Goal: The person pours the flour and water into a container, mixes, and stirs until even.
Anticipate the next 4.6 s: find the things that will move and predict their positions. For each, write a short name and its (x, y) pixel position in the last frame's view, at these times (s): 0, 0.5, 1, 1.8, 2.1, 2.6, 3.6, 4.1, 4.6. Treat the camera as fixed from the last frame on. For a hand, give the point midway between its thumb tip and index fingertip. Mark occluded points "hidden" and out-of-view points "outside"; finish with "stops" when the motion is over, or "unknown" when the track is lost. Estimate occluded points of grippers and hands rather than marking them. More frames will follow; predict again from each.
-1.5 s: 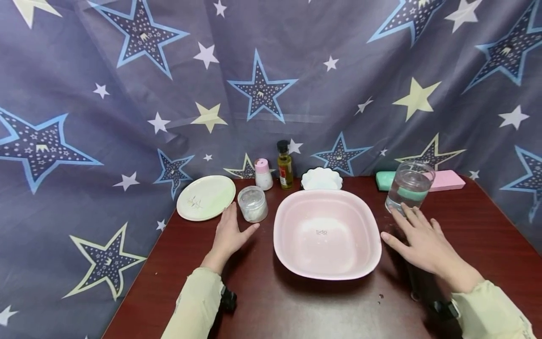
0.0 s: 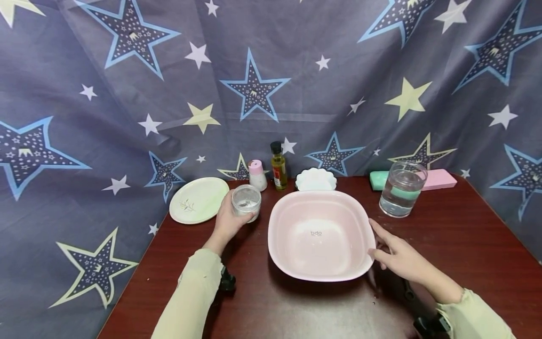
small clear plastic flour jar: (246, 202) (255, 199) (285, 212) (299, 220) (302, 220) (305, 216) (312, 213) (299, 208) (261, 182)
left hand: (242, 201) (249, 198) (274, 209) (297, 211) (302, 210) (307, 213) (315, 213) (294, 207) (257, 183)

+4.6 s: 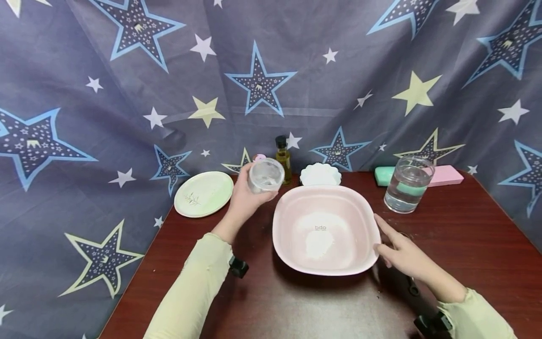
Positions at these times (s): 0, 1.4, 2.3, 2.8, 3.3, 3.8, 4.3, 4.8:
small clear plastic flour jar: (266, 176) (251, 201) stops
left hand: (261, 178) (244, 201) (255, 220) (281, 239) stops
right hand: (366, 229) (367, 229) (367, 228) (368, 229) (385, 217) (417, 194) (407, 183) (405, 180)

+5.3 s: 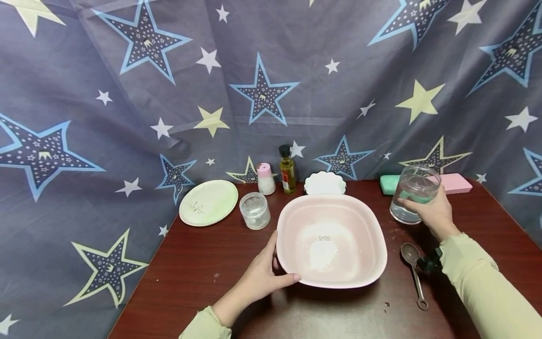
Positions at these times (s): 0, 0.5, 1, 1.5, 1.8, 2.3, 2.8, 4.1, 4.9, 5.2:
large clear water cup: (415, 195) (419, 194) (415, 196) (395, 202) (386, 203) (376, 207) (373, 208) (368, 208) stops
right hand: (408, 187) (413, 185) (406, 192) (387, 203) (381, 206) (377, 211) (374, 211) stops

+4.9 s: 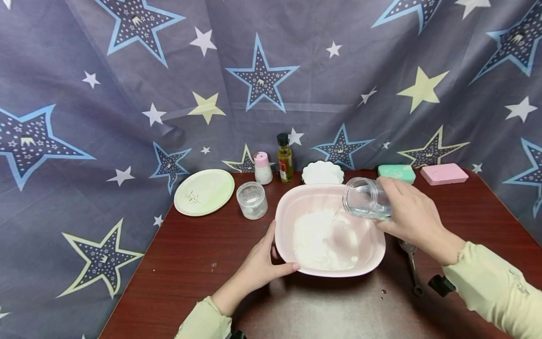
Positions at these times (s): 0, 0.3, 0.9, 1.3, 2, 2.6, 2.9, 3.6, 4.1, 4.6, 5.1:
large clear water cup: (368, 199) (368, 199) (368, 199) (368, 199) (385, 191) (405, 186) stops
right hand: (371, 201) (371, 200) (372, 200) (372, 200) (378, 191) (396, 182) (397, 181) (409, 190) (421, 227) (414, 278) (411, 288)

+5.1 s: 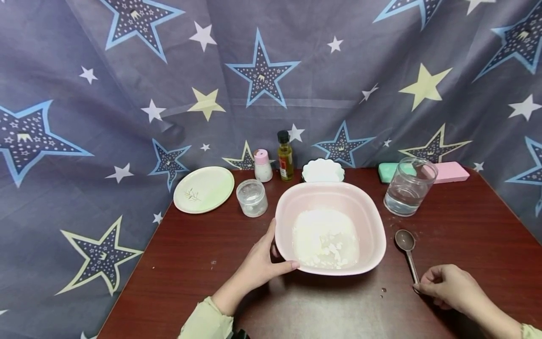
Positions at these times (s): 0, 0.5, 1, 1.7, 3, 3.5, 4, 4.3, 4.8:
brown long-handled spoon: (410, 258) (407, 258) (423, 226) (371, 214) (333, 240) (335, 222) (356, 230) (354, 245) (324, 243)
right hand: (413, 287) (417, 281) (438, 241) (390, 214) (341, 229) (344, 213) (362, 218) (359, 231) (333, 235)

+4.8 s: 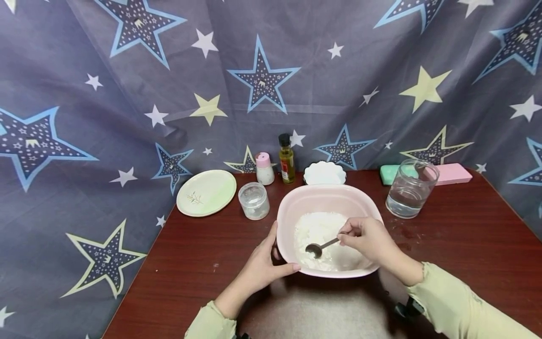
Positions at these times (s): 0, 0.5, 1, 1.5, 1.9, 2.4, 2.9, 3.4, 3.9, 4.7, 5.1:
brown long-handled spoon: (325, 245) (328, 225) (353, 223) (362, 240) (349, 248) (327, 240) (338, 226) (359, 227) (351, 245) (319, 234) (335, 220)
right hand: (334, 237) (336, 223) (359, 218) (370, 230) (354, 239) (336, 231) (346, 220) (363, 220) (356, 234) (327, 227) (342, 214)

